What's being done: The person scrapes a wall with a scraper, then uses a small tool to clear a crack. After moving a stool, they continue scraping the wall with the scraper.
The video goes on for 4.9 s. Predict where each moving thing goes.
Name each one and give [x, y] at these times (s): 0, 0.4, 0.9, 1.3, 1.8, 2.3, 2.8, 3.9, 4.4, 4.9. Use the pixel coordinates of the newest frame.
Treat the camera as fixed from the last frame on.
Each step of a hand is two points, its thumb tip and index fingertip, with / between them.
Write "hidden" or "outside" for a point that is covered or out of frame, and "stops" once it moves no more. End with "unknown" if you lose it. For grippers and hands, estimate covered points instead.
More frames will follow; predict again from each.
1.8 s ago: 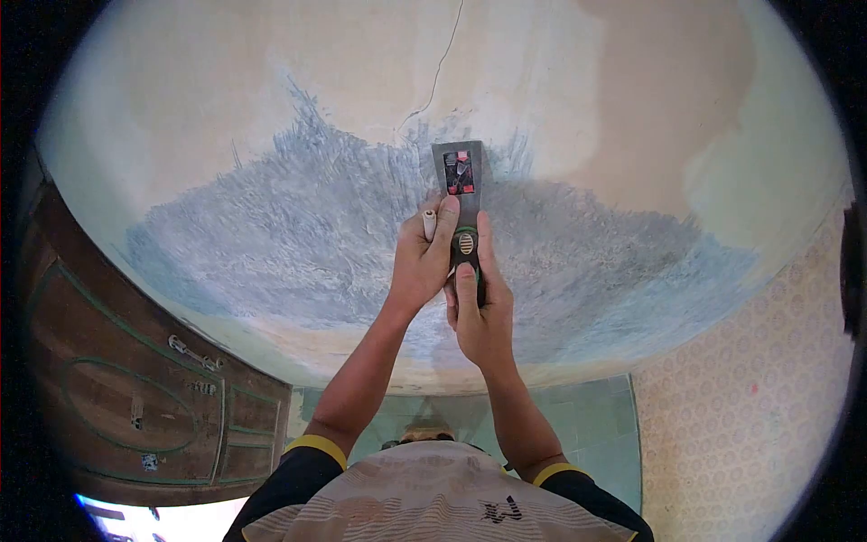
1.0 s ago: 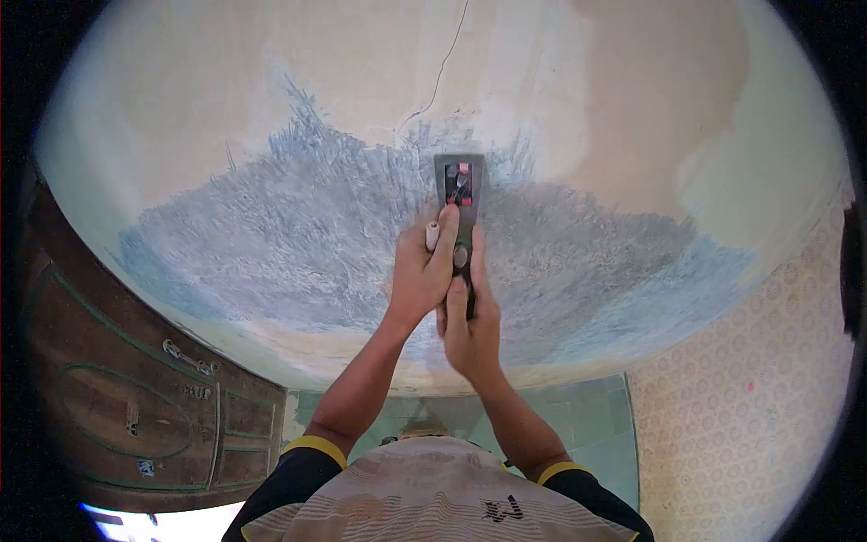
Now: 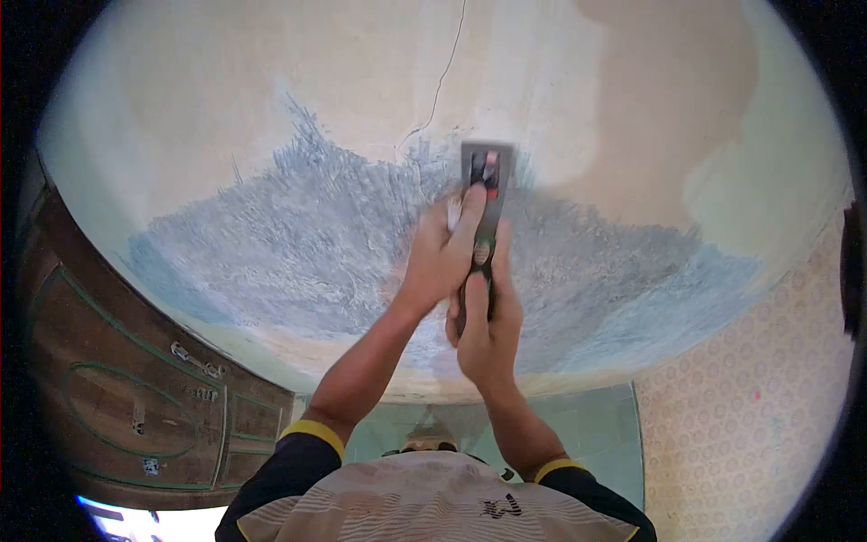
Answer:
metal scraper with green and black handle: [484, 228] [501, 218] [501, 228] [512, 204] [490, 375] [499, 392] [521, 387] [497, 393] [551, 385] [561, 359]
folded piece of sandpaper: [454, 211] [466, 201] [467, 210] [475, 182] [453, 390] [459, 413] [450, 358] [536, 280] [553, 293] [503, 344]
left hand: [474, 187]/[482, 216] [492, 186]/[506, 217] [495, 178]/[506, 209] [500, 173]/[509, 201] [456, 377]/[462, 391] [470, 419]/[479, 414] [435, 352]/[437, 355] [521, 287]/[545, 289] [541, 304]/[561, 295] [514, 359]/[512, 341]
right hand: [475, 278]/[501, 228] [491, 281]/[518, 231] [488, 287]/[520, 234] [494, 272]/[522, 223] [472, 400]/[476, 403] [466, 420]/[479, 423] [487, 413]/[498, 422] [495, 416]/[495, 414] [544, 401]/[540, 398] [557, 381]/[566, 362]

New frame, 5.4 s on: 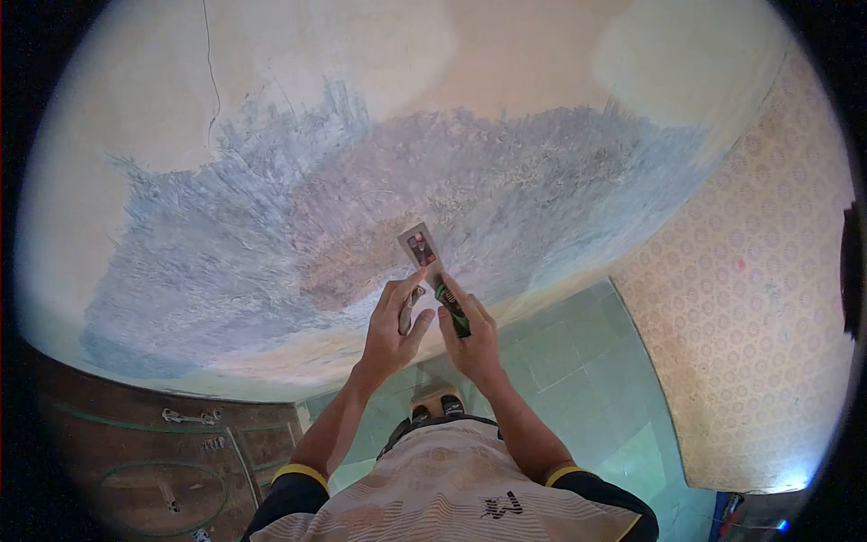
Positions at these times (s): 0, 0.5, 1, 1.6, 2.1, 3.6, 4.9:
metal scraper with green and black handle: [436, 278] [417, 269] [414, 275] [459, 198] [456, 190] [461, 177] [463, 192]
folded piece of sandpaper: [409, 309] [409, 290] [402, 286] [444, 227] [438, 217] [437, 232] [285, 260]
left hand: [426, 305]/[422, 272] [426, 283]/[425, 255] [416, 277]/[418, 257] [461, 220]/[457, 179] [452, 205]/[456, 174] [446, 216]/[446, 179] [295, 247]/[308, 219]
right hand: [446, 311]/[450, 276] [409, 309]/[419, 283] [408, 317]/[417, 282] [453, 242]/[467, 196] [453, 232]/[463, 181] [453, 222]/[466, 169] [456, 215]/[465, 170]

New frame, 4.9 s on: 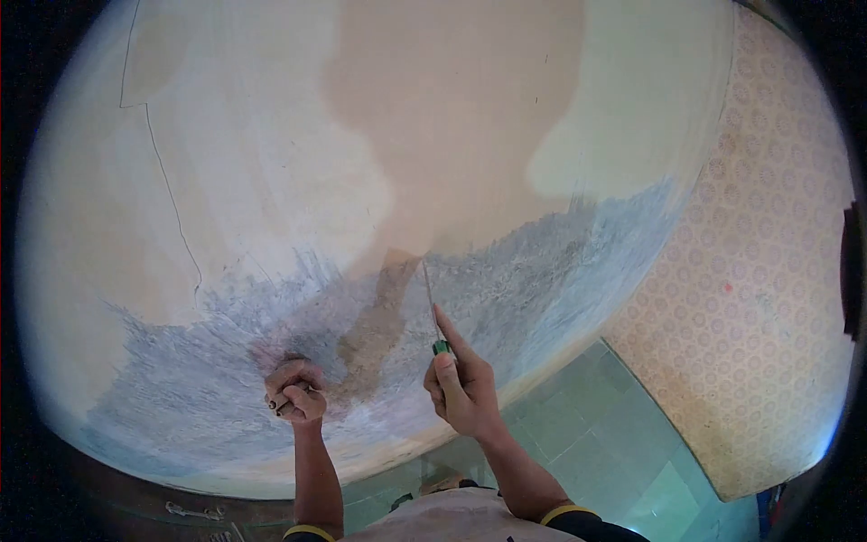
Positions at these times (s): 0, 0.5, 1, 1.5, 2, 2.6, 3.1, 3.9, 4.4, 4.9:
metal scraper with green and black handle: [439, 333] [447, 325] [438, 348] [422, 420] [445, 310] [420, 401] [424, 335] stops
folded piece of sandpaper: [283, 402] [287, 404] [288, 401] [293, 393] [303, 397] [382, 403] [387, 329] [376, 324] stops
left hand: [291, 392]/[299, 362] [295, 395]/[297, 368] [298, 389]/[305, 364] [301, 388]/[307, 364] [312, 388]/[326, 378] [382, 395]/[389, 391] [401, 304]/[415, 322] [397, 301]/[413, 316] stops
right hand: [435, 358]/[439, 310] [458, 341]/[438, 311] [448, 362]/[424, 338] [428, 432]/[415, 417] [446, 336]/[462, 277] [422, 424]/[416, 387] [431, 367]/[428, 326] [436, 364]/[427, 320] stops

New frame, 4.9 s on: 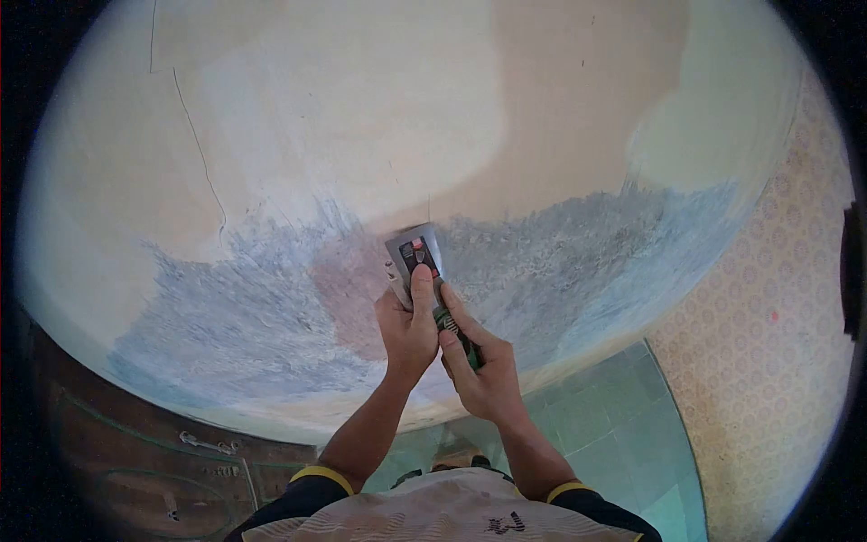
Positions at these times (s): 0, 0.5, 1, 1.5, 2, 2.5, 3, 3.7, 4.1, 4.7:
metal scraper with green and black handle: [436, 299] [435, 299] [437, 301] [434, 287] [437, 286] [440, 277] [432, 293] stops
folded piece of sandpaper: [396, 282] [394, 283] [394, 281] [392, 267] [392, 265] [392, 254] [390, 275] [392, 271] [399, 279] [396, 267]
left hand: [416, 258]/[434, 277] [416, 259]/[436, 282] [414, 257]/[436, 278] [415, 251]/[436, 270] [418, 256]/[435, 268] [419, 247]/[434, 252] [412, 253]/[420, 249] [415, 254]/[433, 263] [421, 256]/[433, 259] [421, 247]/[435, 255]

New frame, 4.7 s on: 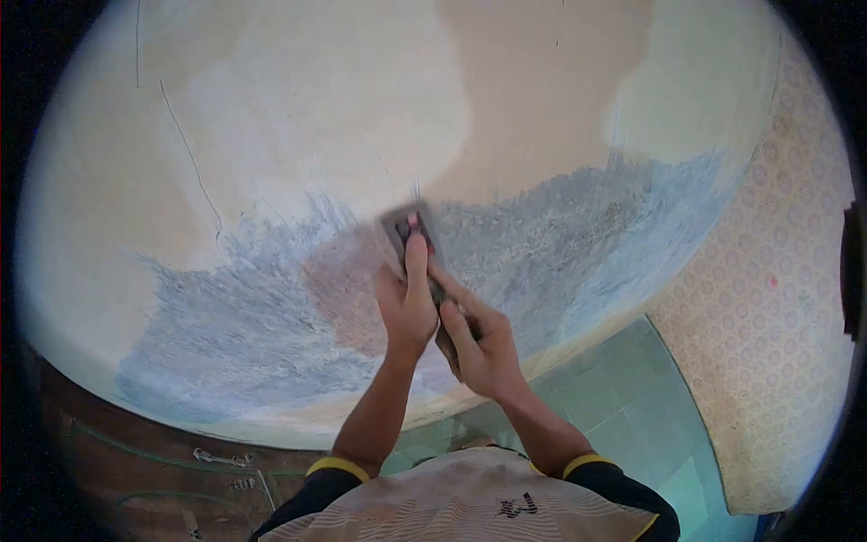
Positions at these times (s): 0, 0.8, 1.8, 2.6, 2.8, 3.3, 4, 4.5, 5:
metal scraper with green and black handle: [432, 280] [436, 274] [438, 268] [447, 261] [447, 261] [451, 279] [446, 276] stops
left hand: [414, 234]/[429, 241] [418, 234]/[430, 239] [413, 225]/[434, 244] [423, 233]/[432, 240] [427, 234]/[439, 247] [428, 245]/[439, 256] [414, 232]/[435, 255] [424, 239]/[437, 255] [416, 227]/[437, 247]
right hand: [443, 304]/[428, 269] [451, 299]/[433, 279] [457, 293]/[435, 280] [465, 295]/[446, 284] [466, 294]/[447, 282] [465, 310]/[450, 297] [455, 305]/[443, 292] stops

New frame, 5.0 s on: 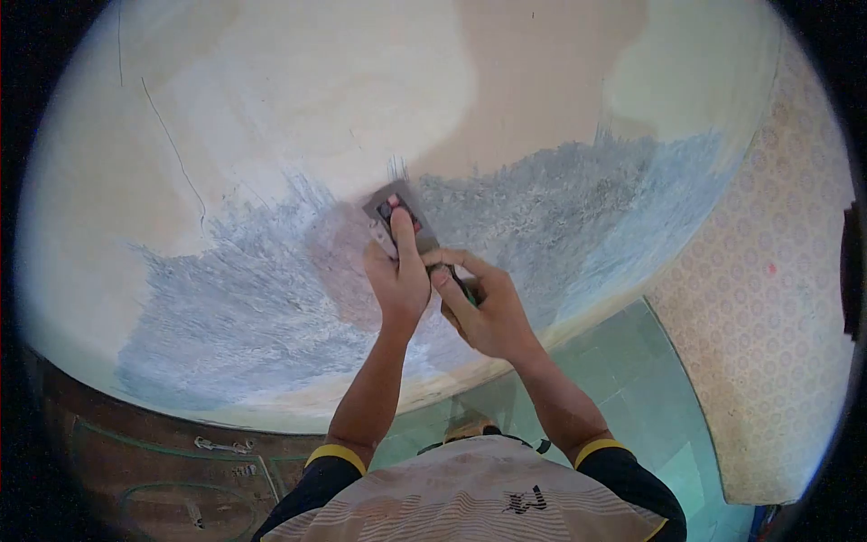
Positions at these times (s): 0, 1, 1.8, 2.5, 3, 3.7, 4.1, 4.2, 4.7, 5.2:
metal scraper with green and black handle: [425, 249] [425, 244] [415, 248] [418, 257] [428, 232] [429, 411] [415, 408] [421, 403] [447, 396] [469, 385]
folded piece of sandpaper: [382, 238] [381, 231] [371, 225] [379, 234] [388, 204] [414, 420] [383, 408] [389, 404] [412, 394] [435, 399]
left hand: [394, 203]/[416, 223] [397, 202]/[413, 216] [391, 206]/[394, 195] [398, 210]/[404, 208] [410, 198]/[420, 204] [415, 399]/[421, 415] [389, 403]/[400, 418] [393, 399]/[410, 407] [413, 389]/[440, 393] [437, 405]/[433, 380]
right hand: [436, 277]/[424, 267] [436, 275]/[424, 260] [417, 282]/[409, 266] [420, 280]/[410, 266] [431, 269]/[422, 260] [433, 425]/[444, 404] [407, 436]/[425, 425] [403, 432]/[422, 426] [420, 424]/[437, 421] [451, 395]/[451, 402]

